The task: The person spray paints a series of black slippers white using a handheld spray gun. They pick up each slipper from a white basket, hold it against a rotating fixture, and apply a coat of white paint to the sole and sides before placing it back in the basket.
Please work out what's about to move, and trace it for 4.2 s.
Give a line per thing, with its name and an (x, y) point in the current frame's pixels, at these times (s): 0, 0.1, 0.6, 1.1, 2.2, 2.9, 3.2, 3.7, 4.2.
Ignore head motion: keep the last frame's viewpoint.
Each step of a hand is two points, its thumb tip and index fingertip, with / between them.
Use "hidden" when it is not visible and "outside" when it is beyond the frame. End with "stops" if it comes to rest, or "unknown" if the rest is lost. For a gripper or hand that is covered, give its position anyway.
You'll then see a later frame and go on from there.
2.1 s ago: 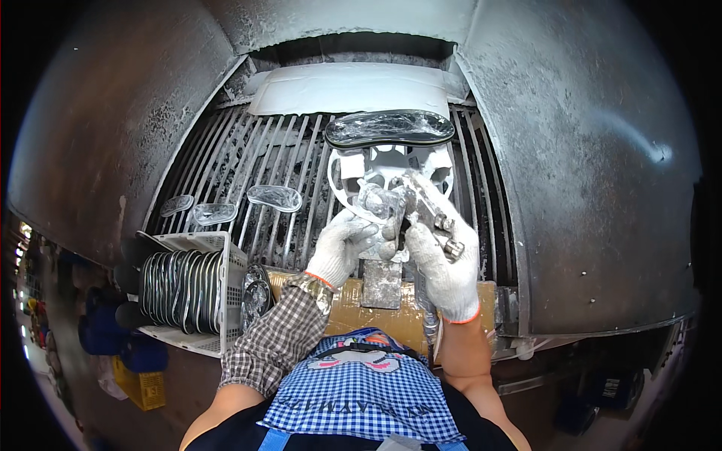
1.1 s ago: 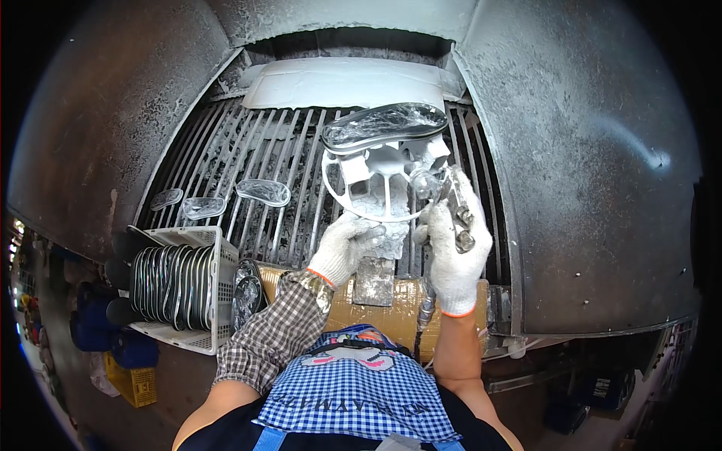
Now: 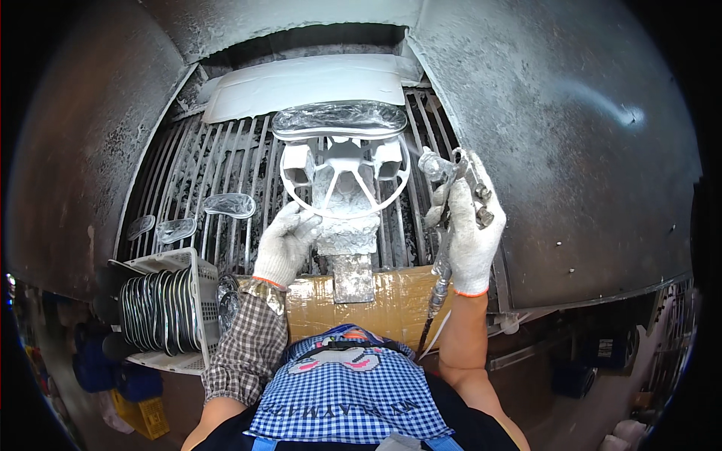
metal spray gun: (460, 178) (467, 180) (474, 195) (468, 202) (436, 182) (473, 187) (447, 198) (461, 206) (475, 229)
plastic-wrapped slipper sole: (340, 120) (341, 121) (345, 122) (351, 123) (344, 125) (349, 126) stops
left hand: (293, 218)/(304, 200) (286, 216)/(296, 200) (326, 222)/(335, 211) (289, 217)/(302, 203) (301, 222)/(317, 212) (314, 222)/(330, 208) (316, 220)/(331, 209) (300, 218)/(316, 207) (279, 211)/(291, 204)
right hand: (456, 182)/(461, 154) (463, 183)/(467, 157) (474, 204)/(478, 173) (469, 209)/(470, 178) (435, 186)/(438, 160) (472, 191)/(481, 166) (441, 213)/(450, 179) (455, 222)/(464, 188) (476, 241)/(481, 204)

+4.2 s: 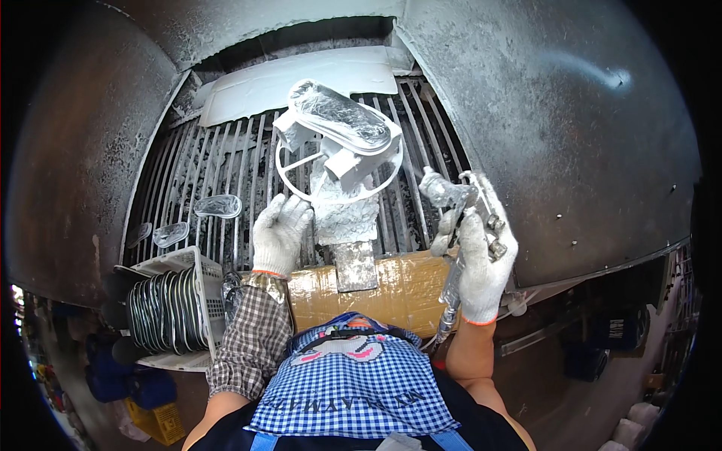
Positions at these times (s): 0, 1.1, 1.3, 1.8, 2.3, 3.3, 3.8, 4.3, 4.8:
metal spray gun: (466, 203) (398, 178) (407, 161) (431, 154) (383, 174) (437, 252) (422, 261) (417, 259) (414, 265)
plastic-wrapped slipper sole: (340, 115) (327, 117) (326, 116) (326, 114) (327, 111) (319, 109) (202, 148) (266, 240) (246, 221)
left hand: (276, 204)/(287, 196) (268, 199)/(284, 187) (259, 194)/(273, 184) (262, 185)/(273, 179) (285, 205)/(300, 192) (350, 105)/(355, 104) (200, 141)/(199, 138) (268, 238)/(269, 234) (251, 236)/(254, 235)
right hand: (467, 214)/(471, 178) (393, 194)/(392, 157) (400, 168)/(402, 137) (420, 161)/(431, 132) (376, 191)/(379, 152) (431, 252)/(437, 231) (415, 267)/(424, 245) (409, 266)/(417, 244) (406, 268)/(412, 248)

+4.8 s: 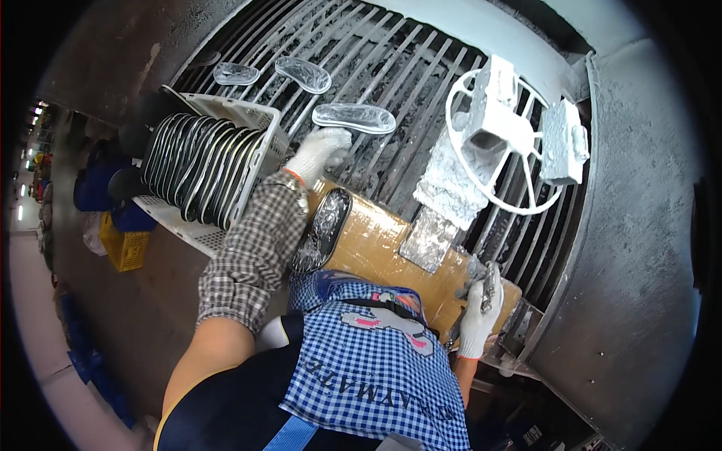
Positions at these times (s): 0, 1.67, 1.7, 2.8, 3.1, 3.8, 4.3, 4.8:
metal spray gun: (484, 283) (486, 295) (486, 294) (470, 280) (468, 281) (469, 291) (485, 292) (483, 293)
plastic-wrapped slipper sole: (326, 228) (419, 232) (422, 233) (481, 253) (484, 254) (596, 255) (608, 142) (588, 127)
left hand: (346, 137)/(348, 138) (389, 211)/(386, 210) (391, 212)/(388, 210) (423, 236)/(452, 230) (425, 235)/(453, 229) (509, 166)/(504, 123) (505, 35)/(506, 24) (494, 45)/(488, 31)
right hand: (478, 282)/(491, 265) (478, 296)/(493, 281) (478, 295)/(492, 280) (458, 283)/(491, 260) (456, 284)/(488, 258) (455, 303)/(474, 268) (473, 296)/(494, 272) (474, 297)/(494, 273)

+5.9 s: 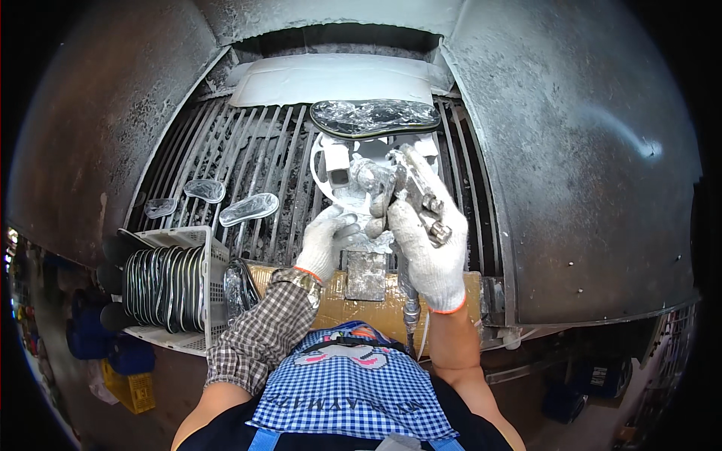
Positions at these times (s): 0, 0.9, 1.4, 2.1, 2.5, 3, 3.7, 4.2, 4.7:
metal spray gun: (402, 187) (449, 180) (478, 183) (498, 203) (499, 215) (495, 217) (465, 191) (453, 196) (490, 186)
plastic-wrapped slipper sole: (375, 117) (375, 117) (377, 118) (388, 120) (397, 122) (396, 124) (388, 124) (394, 125) (395, 124)
left hand: (343, 218)/(348, 203) (347, 217)/(356, 202) (344, 216)/(353, 201) (309, 201)/(319, 190) (342, 215)/(353, 208) (309, 199)/(324, 191) (279, 160)/(295, 166) (316, 202)/(326, 200) (313, 204)/(331, 199)
right hand: (397, 202)/(409, 154) (442, 193)/(454, 162) (472, 188)/(483, 162) (495, 209)/(503, 182) (495, 226)/(506, 194) (493, 230)/(499, 196) (459, 201)/(469, 170) (448, 206)/(462, 172) (481, 194)/(494, 170)

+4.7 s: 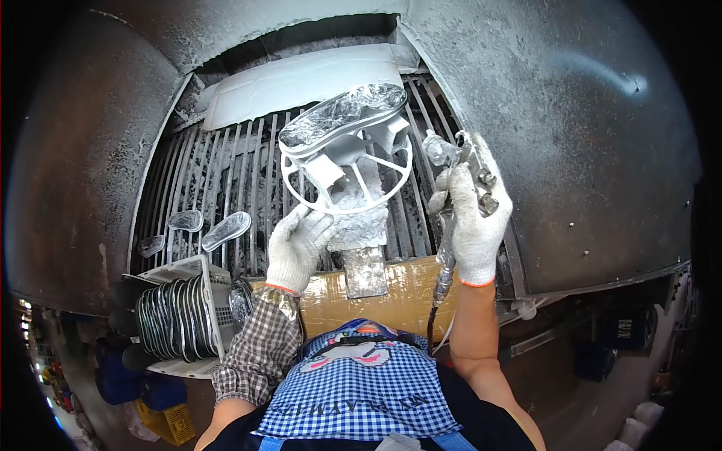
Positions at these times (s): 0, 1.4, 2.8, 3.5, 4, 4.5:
metal spray gun: (463, 160) (494, 179) (430, 178) (499, 177) (442, 174) (448, 221)
left hand: (293, 214)/(311, 204) (308, 212)/(325, 204) (290, 221)/(304, 216) (291, 215)/(308, 199) (279, 210)/(292, 201) (320, 159)/(332, 158)
right hand: (452, 171)/(465, 142) (493, 188)/(502, 155) (428, 189)/(432, 154) (494, 183)/(508, 154) (434, 192)/(442, 151) (445, 232)/(449, 198)

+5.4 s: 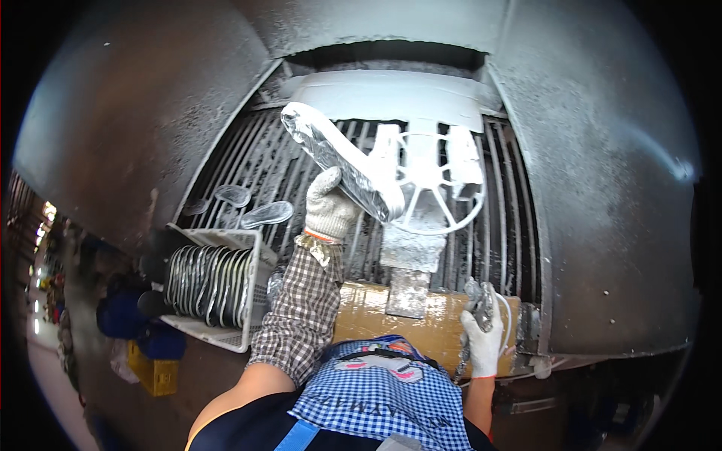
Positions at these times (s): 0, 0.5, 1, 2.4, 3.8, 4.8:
metal spray gun: (481, 302) (474, 303) (474, 302) (476, 302) (460, 288) (460, 286)
plastic-wrapped slipper sole: (343, 162) (312, 186) (290, 210) (340, 243) (302, 224) (302, 224)
plastic-wrapped slipper sole: hidden hidden hidden hidden (330, 312) (344, 305)
left hand: (328, 173)/(342, 150) (300, 194)/(313, 176) (281, 221)/(299, 210) (336, 246)/(339, 240) (301, 286)/(284, 268) (323, 283)/(301, 276)
right hand: (465, 316)/(487, 286) (458, 315)/(478, 286) (458, 315)/(477, 285) (464, 310)/(478, 290) (451, 297)/(461, 269) (449, 295)/(457, 271)

